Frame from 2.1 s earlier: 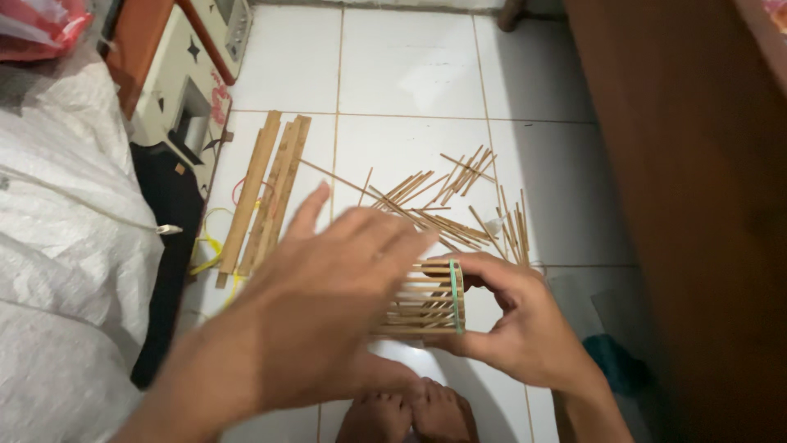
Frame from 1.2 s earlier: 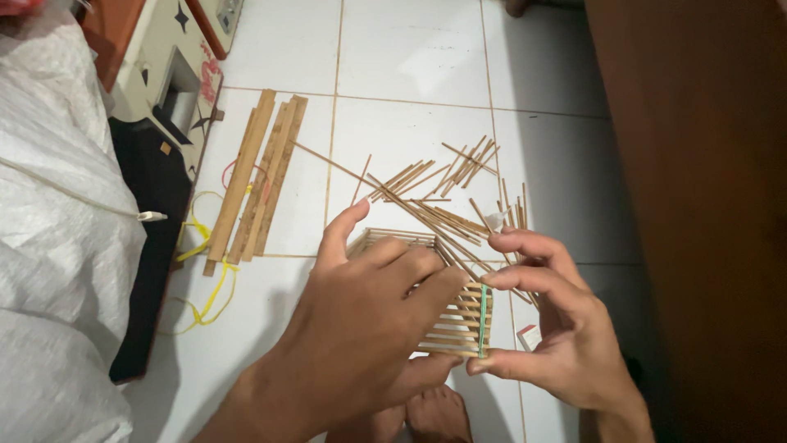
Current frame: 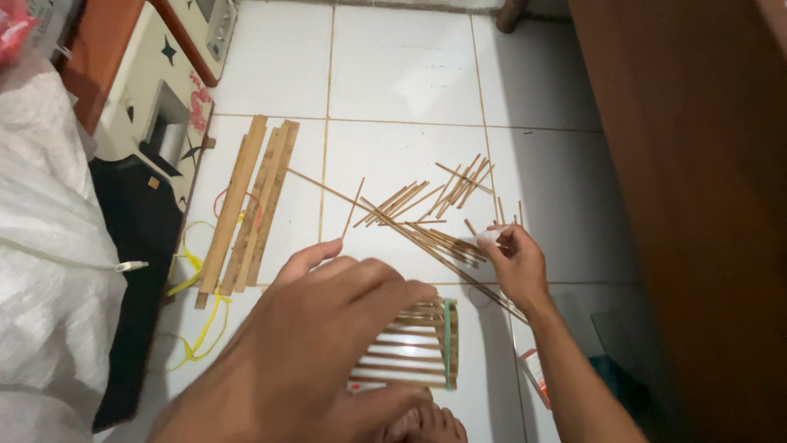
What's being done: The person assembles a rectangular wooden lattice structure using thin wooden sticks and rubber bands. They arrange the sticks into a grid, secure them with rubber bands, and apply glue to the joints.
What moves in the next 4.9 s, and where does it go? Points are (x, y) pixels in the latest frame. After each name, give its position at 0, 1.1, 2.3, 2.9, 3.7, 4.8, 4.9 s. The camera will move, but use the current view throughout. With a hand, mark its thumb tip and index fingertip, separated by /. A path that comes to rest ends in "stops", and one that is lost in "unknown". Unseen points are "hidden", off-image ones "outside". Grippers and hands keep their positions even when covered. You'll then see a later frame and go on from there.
wooden stick lattice with green rubber band: (403, 343) (414, 354) (454, 358) (457, 360) stops
white glue bottle with thin nozzle: (489, 239) (738, 278) (774, 261) (765, 274) (783, 270) (785, 263) outside
left hand: (412, 401)/(425, 296) (448, 419)/(436, 309) (469, 411)/(462, 327) stops
right hand: (482, 239)/(489, 237) (760, 282)/(714, 246) outside/(756, 246) (785, 279)/(750, 260) (783, 273)/(753, 252) (786, 273)/(761, 262) (783, 270)/(765, 272)

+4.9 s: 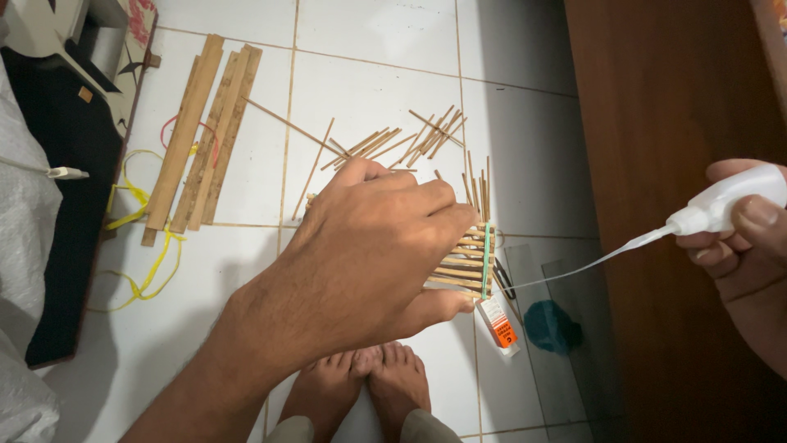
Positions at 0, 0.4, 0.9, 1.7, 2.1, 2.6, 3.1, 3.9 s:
right hand: (727, 204)/(709, 211) (731, 200)/(708, 182) (728, 196)/(702, 185) (729, 205)/(702, 184) (732, 199)/(707, 183) stops

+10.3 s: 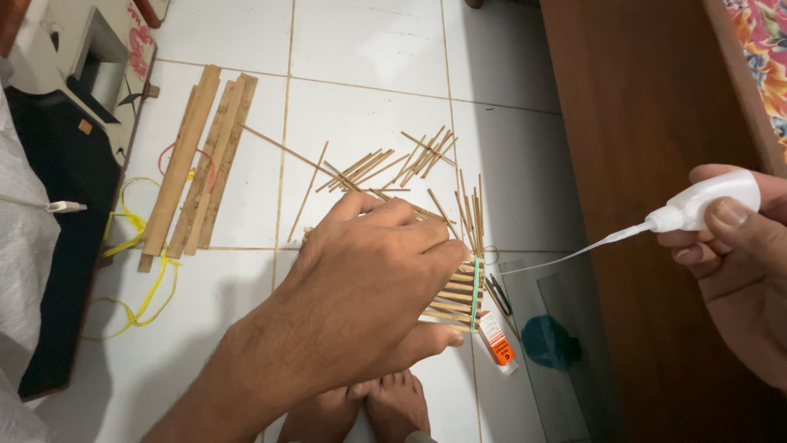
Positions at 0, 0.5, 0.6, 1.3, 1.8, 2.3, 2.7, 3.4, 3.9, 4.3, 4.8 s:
left hand: (457, 347)/(452, 266) (455, 352)/(456, 270) (454, 351)/(456, 268) (454, 347)/(455, 268) (453, 346)/(447, 275) stops
right hand: (721, 208)/(697, 188) (724, 207)/(701, 189) (724, 207)/(700, 188) (743, 212)/(715, 188) (737, 208)/(715, 194) (732, 212)/(709, 194) (729, 214)/(707, 193) (727, 211)/(707, 194) (732, 207)/(712, 194) (729, 208)/(708, 188) (734, 206)/(714, 187)

